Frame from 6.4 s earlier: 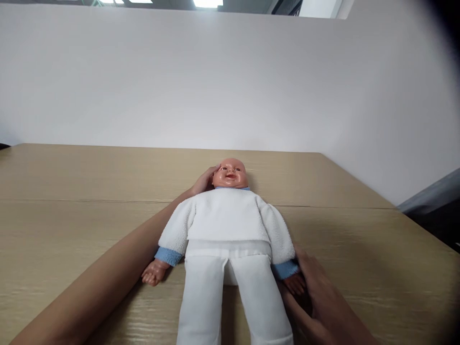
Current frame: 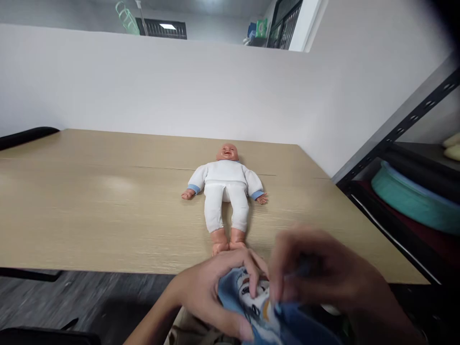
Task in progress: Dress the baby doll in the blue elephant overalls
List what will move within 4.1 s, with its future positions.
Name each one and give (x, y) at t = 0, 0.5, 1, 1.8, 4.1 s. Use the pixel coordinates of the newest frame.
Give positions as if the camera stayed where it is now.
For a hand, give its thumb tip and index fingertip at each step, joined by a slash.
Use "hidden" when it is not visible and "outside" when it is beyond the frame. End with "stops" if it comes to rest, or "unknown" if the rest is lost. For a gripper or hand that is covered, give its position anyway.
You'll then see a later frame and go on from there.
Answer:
blue elephant overalls: (264, 314) (252, 236) (253, 203) (230, 178) (233, 180)
left hand: outside/(256, 301) (246, 220)/(254, 200) (250, 193)/(253, 187) (233, 150)/(232, 146) unknown
right hand: (271, 296)/(271, 290) (264, 162)/(262, 168) (269, 141)/(262, 147) (263, 142)/(270, 137) (244, 184)/(227, 181)

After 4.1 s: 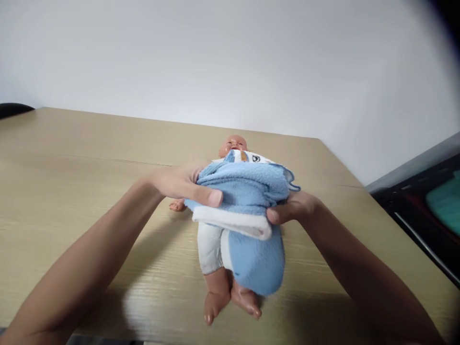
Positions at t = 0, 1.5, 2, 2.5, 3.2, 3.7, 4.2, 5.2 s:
blue elephant overalls: (244, 209) (240, 258) (240, 304) (237, 312) (233, 256) (234, 261) (237, 263) (250, 258)
right hand: (265, 227)/(232, 207) (231, 242)/(246, 244) unknown

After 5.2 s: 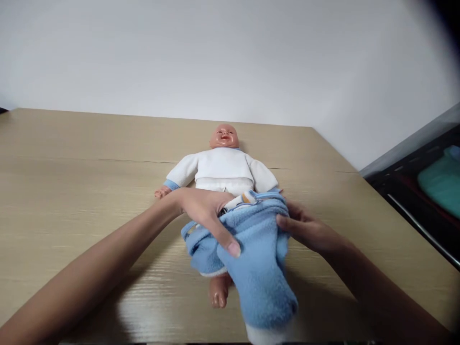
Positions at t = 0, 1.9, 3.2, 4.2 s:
blue elephant overalls: (244, 249) (241, 238) (244, 271) (250, 257)
left hand: (232, 260)/(245, 241) (238, 253)/(237, 259) (237, 267)/(246, 245) (244, 273)/(254, 230)
right hand: (271, 222)/(254, 216) (286, 257)/(255, 243) (257, 299)/(266, 285) (282, 273)/(274, 247)

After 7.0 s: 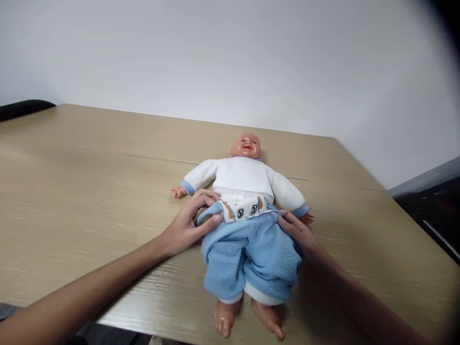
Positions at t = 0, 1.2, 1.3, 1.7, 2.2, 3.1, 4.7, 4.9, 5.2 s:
blue elephant overalls: (248, 243) (246, 238) (246, 233) (247, 214) (243, 221) (246, 218) hidden (237, 223) (238, 224)
left hand: (222, 218)/(218, 215) (229, 192)/(223, 195) (231, 182)/(223, 189) (231, 178)/(225, 181) (218, 189)/(218, 190) (213, 185)/(214, 185) unknown
right hand: (277, 216)/(272, 220) (278, 197)/(275, 210) (270, 191)/(272, 207) (267, 179)/(262, 181) (272, 198)/(263, 189) (275, 190)/(261, 196) unknown

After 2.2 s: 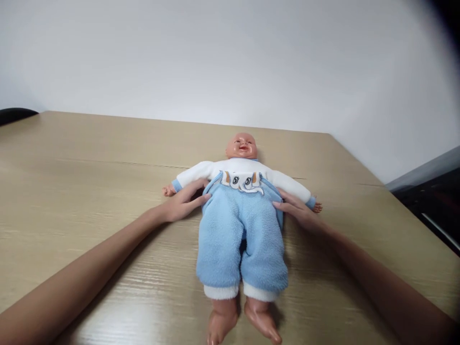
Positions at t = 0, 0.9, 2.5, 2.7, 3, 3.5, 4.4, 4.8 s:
blue elephant overalls: (241, 227) (244, 224) hidden (234, 231) stops

